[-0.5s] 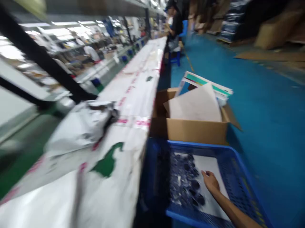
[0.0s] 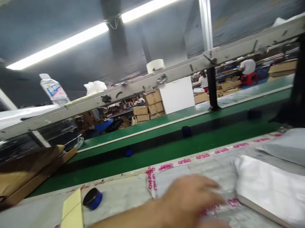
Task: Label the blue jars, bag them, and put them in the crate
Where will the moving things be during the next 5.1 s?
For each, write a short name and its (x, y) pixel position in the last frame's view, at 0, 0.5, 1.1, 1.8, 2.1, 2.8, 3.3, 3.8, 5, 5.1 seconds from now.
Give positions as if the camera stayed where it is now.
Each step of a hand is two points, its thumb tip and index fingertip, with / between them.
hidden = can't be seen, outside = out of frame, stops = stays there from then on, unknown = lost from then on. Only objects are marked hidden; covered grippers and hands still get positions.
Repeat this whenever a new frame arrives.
blue jar with black lid: (128, 152) (123, 149) (130, 146) (135, 175) (140, 179) (161, 177) (168, 177) (168, 179) (168, 185) (168, 183)
blue jar with black lid: (186, 132) (186, 132) (187, 132) (187, 176) (193, 183) (197, 175) (197, 180) (197, 182) (198, 186) (197, 187)
left hand: (200, 198)/(200, 181) (127, 152)/(127, 146) (137, 151)/(137, 144) (139, 177)/(151, 171) (145, 187)/(156, 171) (168, 187)/(170, 164) (175, 189)/(175, 167) (174, 191)/(176, 169) (164, 192)/(180, 177) (171, 193)/(176, 175)

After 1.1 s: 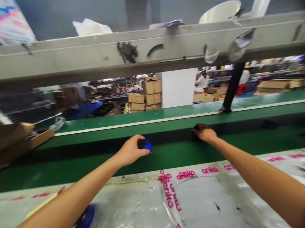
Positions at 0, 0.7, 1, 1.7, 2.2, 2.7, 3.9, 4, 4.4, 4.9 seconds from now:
blue jar with black lid: (145, 146) outside outside (233, 222) (224, 210) (223, 212) (226, 224) (220, 217) (218, 217) (220, 197)
blue jar with black lid: (198, 131) (216, 191) (229, 204) (237, 194) (239, 202) (240, 206) (256, 219) (258, 223) (263, 223) (247, 196)
left hand: (148, 152)/(145, 140) (191, 222)/(190, 194) outside/(198, 195) outside/(211, 181) (221, 222)/(211, 182) (219, 225)/(216, 187) outside/(236, 207) outside/(221, 200) outside/(224, 196) outside/(215, 187)
right hand: (191, 128)/(193, 125) (235, 209)/(221, 183) outside/(224, 192) (262, 225)/(240, 183) outside/(233, 183) outside/(238, 193) outside/(241, 193) outside/(237, 198) outside/(240, 196) (242, 206)/(235, 181)

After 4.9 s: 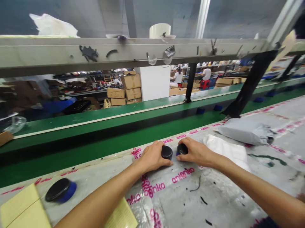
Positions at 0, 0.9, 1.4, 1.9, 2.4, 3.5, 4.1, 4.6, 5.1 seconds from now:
yellow label sheet: (122, 217) (140, 198) (158, 197) (159, 204) (161, 203) (164, 186) stops
left hand: (173, 166)/(166, 149) (148, 198)/(148, 184) (163, 189)/(160, 196) (161, 194)/(156, 202) (162, 193)/(158, 202) (169, 171)/(168, 152) (182, 157)/(181, 145) stops
right hand: (178, 156)/(179, 145) (150, 194)/(146, 174) (166, 178)/(162, 176) (172, 188)/(168, 189) (173, 188)/(169, 190) (189, 147)/(190, 150) (188, 147)/(188, 149) stops

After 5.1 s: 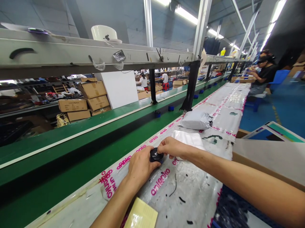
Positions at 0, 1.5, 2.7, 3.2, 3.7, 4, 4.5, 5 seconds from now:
yellow label sheet: (142, 215) (140, 217) outside outside outside outside outside outside
left hand: (158, 164)/(155, 150) (138, 161)/(136, 154) (138, 227)/outside outside (140, 224)/outside outside outside (132, 196)/(130, 167)
right hand: (159, 152)/(161, 153) (153, 214)/(150, 186) (149, 212)/(147, 211) (153, 211)/(147, 216) (155, 218)/(147, 222) (155, 218)/(147, 221) (151, 214)/(148, 215) (150, 192)/(149, 194)

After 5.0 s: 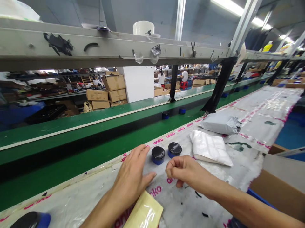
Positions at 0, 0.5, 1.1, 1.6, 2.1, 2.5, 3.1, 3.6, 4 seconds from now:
left hand: (153, 175)/(152, 152) (159, 164)/(159, 148) (153, 165)/(159, 149) (153, 165)/(158, 149) (155, 165)/(159, 150) (156, 164)/(159, 151) (156, 163)/(157, 147) (156, 161)/(154, 145) (158, 159)/(157, 144)
right hand: (172, 175)/(170, 176) (168, 152)/(168, 154) (160, 154)/(163, 156) (160, 154)/(161, 157) (161, 156)/(160, 157) (158, 156)/(160, 157) (155, 152)/(159, 150) (204, 148)/(202, 144) (209, 148)/(205, 150)

